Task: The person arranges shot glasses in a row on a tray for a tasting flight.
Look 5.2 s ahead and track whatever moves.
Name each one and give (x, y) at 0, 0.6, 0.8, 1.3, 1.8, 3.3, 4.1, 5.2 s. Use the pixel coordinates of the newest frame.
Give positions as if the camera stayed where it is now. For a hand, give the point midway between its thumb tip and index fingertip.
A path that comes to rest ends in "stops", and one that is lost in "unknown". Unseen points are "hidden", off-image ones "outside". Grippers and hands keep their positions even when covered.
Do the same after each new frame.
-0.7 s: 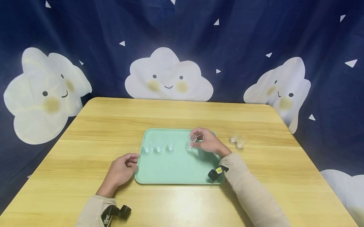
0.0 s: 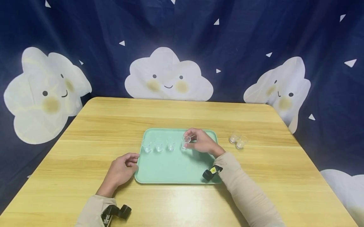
clear shot glass: (241, 143) (241, 143) (241, 143) (241, 143) (241, 143) (242, 143) (242, 143) (233, 142)
right hand: (183, 142) (181, 144) (181, 144) (181, 144) (192, 141) (243, 140) (241, 141) (231, 140)

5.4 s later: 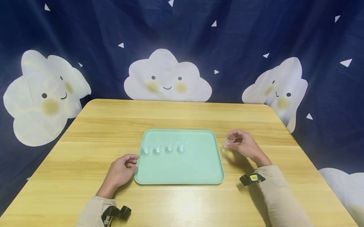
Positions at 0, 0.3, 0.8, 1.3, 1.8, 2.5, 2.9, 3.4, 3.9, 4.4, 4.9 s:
clear shot glass: (229, 142) (221, 141) (212, 142) (207, 143) (202, 144) (196, 145) stops
right hand: (226, 140) (219, 140) (210, 141) (203, 142) (198, 143) (193, 144) (192, 144) (192, 144) (193, 144) (208, 133) (240, 119)

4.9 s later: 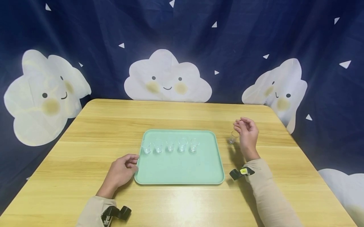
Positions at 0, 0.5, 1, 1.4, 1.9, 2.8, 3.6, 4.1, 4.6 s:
clear shot glass: (233, 137) (233, 137) (234, 138) (234, 138) (231, 141) (219, 141) (209, 144) stops
right hand: (240, 120) (239, 127) (232, 134) (232, 134) (230, 136) (216, 138) (205, 141) stops

